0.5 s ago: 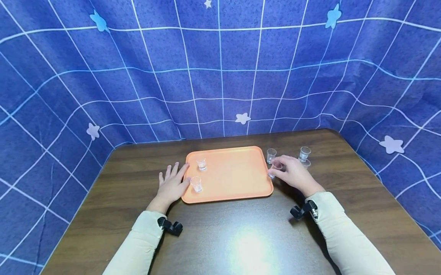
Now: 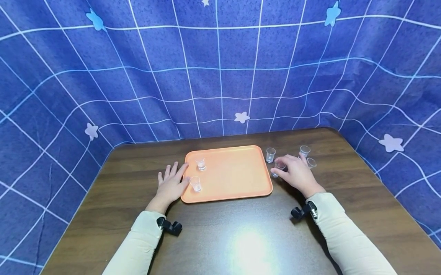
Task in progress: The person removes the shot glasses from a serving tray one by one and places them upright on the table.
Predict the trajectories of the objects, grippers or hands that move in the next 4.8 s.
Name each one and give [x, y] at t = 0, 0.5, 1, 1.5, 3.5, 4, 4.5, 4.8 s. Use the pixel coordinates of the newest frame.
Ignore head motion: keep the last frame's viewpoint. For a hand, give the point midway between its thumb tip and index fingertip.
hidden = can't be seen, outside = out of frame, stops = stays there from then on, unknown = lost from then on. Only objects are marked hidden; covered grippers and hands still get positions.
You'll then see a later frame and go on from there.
right hand: [269, 167] [267, 166] [267, 165] [270, 165] [267, 164] [250, 162] [242, 164] [238, 164]

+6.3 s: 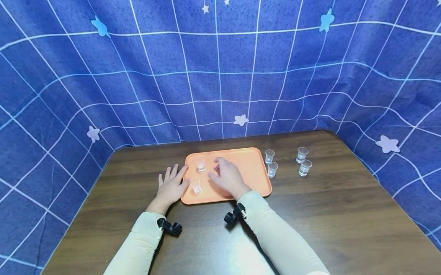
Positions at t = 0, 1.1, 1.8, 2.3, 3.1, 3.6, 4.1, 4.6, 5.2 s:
clear shot glass: [201, 165] [202, 165] [207, 166] [216, 171] [233, 176] [246, 177] [260, 180] [274, 183] [279, 183]
right hand: [207, 167] [196, 162] [202, 166] [210, 171] [225, 174] [239, 177] [253, 183] [268, 183] [273, 185]

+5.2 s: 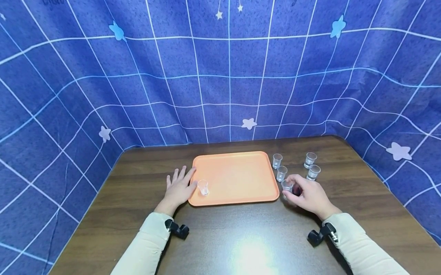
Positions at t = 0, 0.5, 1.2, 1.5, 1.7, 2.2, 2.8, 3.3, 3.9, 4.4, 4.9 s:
clear shot glass: [287, 187] [290, 188] [295, 187] stops

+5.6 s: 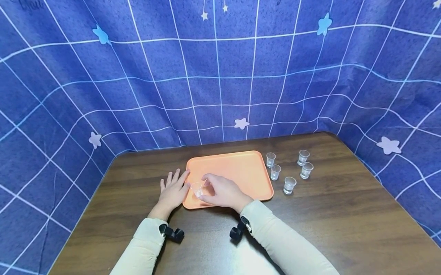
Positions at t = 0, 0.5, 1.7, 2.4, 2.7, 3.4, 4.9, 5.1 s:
clear shot glass: [198, 190] [200, 190] [228, 182] [245, 176] [249, 176] [256, 179] [268, 180] [268, 180]
right hand: [196, 189] [193, 191] [221, 183] [238, 175] [242, 175] [248, 180] [261, 182] [261, 181]

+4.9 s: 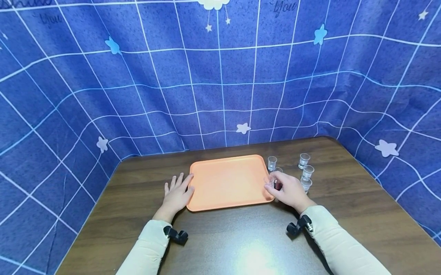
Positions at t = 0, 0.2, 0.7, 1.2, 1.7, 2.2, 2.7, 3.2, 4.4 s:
clear shot glass: [269, 183] [269, 182] [270, 184] [272, 183] [276, 183] stops

